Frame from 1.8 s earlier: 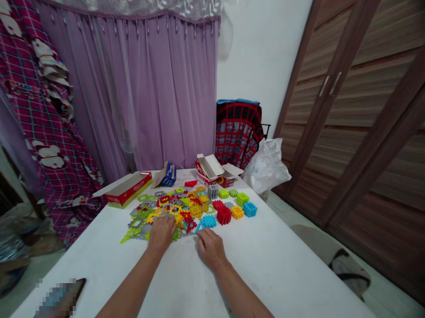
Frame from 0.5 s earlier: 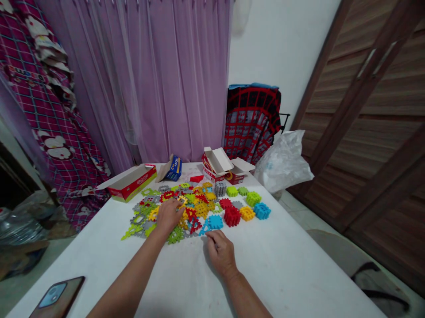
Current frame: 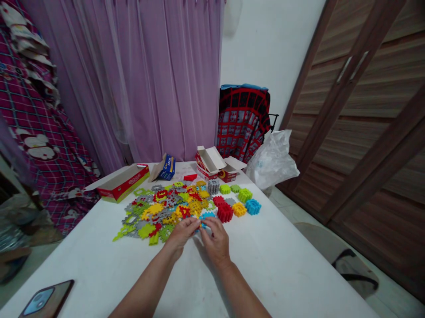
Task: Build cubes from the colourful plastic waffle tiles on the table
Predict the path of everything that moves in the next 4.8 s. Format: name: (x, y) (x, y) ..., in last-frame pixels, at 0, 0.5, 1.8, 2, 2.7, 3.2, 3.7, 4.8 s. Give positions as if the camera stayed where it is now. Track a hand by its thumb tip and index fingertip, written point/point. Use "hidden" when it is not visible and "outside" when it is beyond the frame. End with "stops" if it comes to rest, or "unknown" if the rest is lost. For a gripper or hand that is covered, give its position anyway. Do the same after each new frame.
yellow square frame tile: (201, 223) (208, 224) (212, 221) (235, 216) (240, 207) stops
left hand: (203, 220)/(202, 225) (201, 221)/(197, 224) (208, 222)/(208, 227) (209, 225)/(208, 229) (190, 233)/(190, 232) stops
right hand: (203, 228)/(201, 221) (216, 220)/(211, 220) (215, 231)/(216, 216) (234, 224)/(240, 215) (239, 211)/(246, 208) stops

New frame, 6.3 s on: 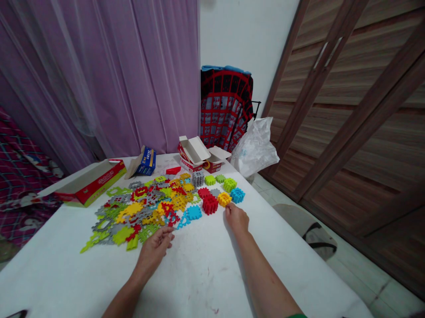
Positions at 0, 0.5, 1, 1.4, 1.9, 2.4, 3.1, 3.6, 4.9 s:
right hand: (228, 208)/(227, 207) (232, 207)/(232, 205) (231, 205)/(231, 206) (231, 205)/(233, 201) (222, 203)/(232, 199) (223, 204)/(231, 200) (223, 204)/(231, 199) (224, 203)/(231, 199) (230, 207)/(230, 206)

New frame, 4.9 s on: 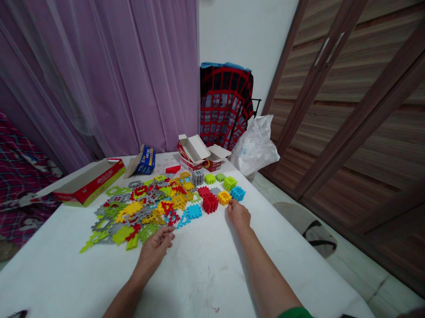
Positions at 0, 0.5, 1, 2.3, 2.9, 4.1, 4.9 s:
left hand: (173, 234)/(174, 231) (173, 234)/(174, 230) (173, 233)/(174, 230) (172, 232)/(175, 230) (167, 230)/(170, 234) (138, 211)/(137, 206) (144, 231)/(141, 218)
right hand: (230, 205)/(230, 205) (228, 208)/(226, 207) (225, 208)/(221, 206) (224, 207)/(220, 207) (202, 220)/(198, 217) (183, 228)/(175, 228) (175, 195)/(177, 188)

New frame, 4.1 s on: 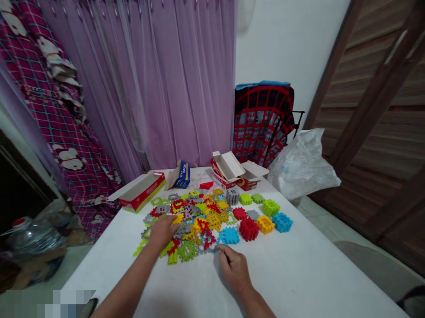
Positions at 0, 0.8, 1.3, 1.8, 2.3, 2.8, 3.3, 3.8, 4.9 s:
grey square waffle tile: (189, 212) (189, 212) (189, 212) (189, 212) (189, 212) (189, 212) (189, 212) (189, 212) (178, 217)
left hand: (177, 223)/(176, 217) (182, 245)/(179, 230) (181, 244)/(176, 227) (181, 244)/(180, 228) (180, 243)/(180, 228) (179, 242)/(178, 226) (178, 240)/(177, 227) (179, 240)/(178, 227) (181, 223)/(179, 212)
right hand: (221, 251)/(213, 249) (212, 213)/(212, 204) (198, 201)/(202, 200) (198, 196)/(203, 196) (201, 196)/(206, 194) (198, 198)/(201, 195) (203, 202)/(207, 199) (209, 218)/(203, 214) (222, 240)/(216, 236)

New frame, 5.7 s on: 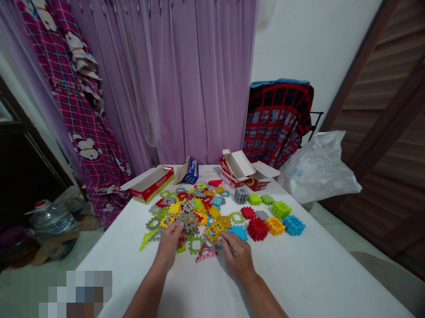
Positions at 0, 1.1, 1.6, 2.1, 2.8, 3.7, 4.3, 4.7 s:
grey square waffle tile: (187, 223) (199, 231) (216, 214) (226, 206) (227, 207) (219, 197) (217, 197) (227, 203)
left hand: (184, 220)/(185, 226) (194, 232)/(191, 238) (184, 227)/(188, 230) (186, 229)/(189, 233) (187, 228)/(189, 233) (177, 224)/(179, 226) (174, 223)/(177, 221) (174, 223)/(177, 220)
right hand: (225, 239)/(218, 234) (200, 240)/(205, 229) (216, 220)/(221, 213) (226, 211)/(232, 209) (227, 211)/(230, 207) (225, 198)/(222, 195) (218, 200)/(220, 192) (229, 207)/(231, 194)

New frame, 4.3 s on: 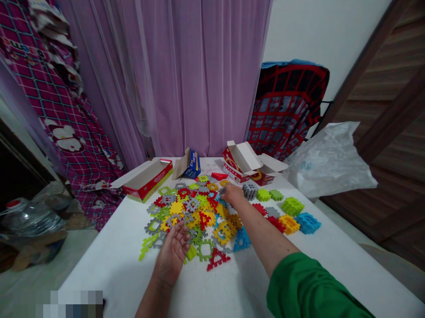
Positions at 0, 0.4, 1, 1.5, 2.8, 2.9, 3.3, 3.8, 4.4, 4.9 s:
grey square waffle tile: (222, 193) (234, 200) stops
right hand: (223, 197)/(225, 188) (237, 204)/(238, 190) (238, 209)/(239, 196) (237, 208)/(238, 196) (221, 242)/(214, 241) (220, 243)/(213, 242) (217, 245)/(210, 246) (228, 220)/(222, 219) (240, 209)/(228, 197) (231, 200)/(224, 195)

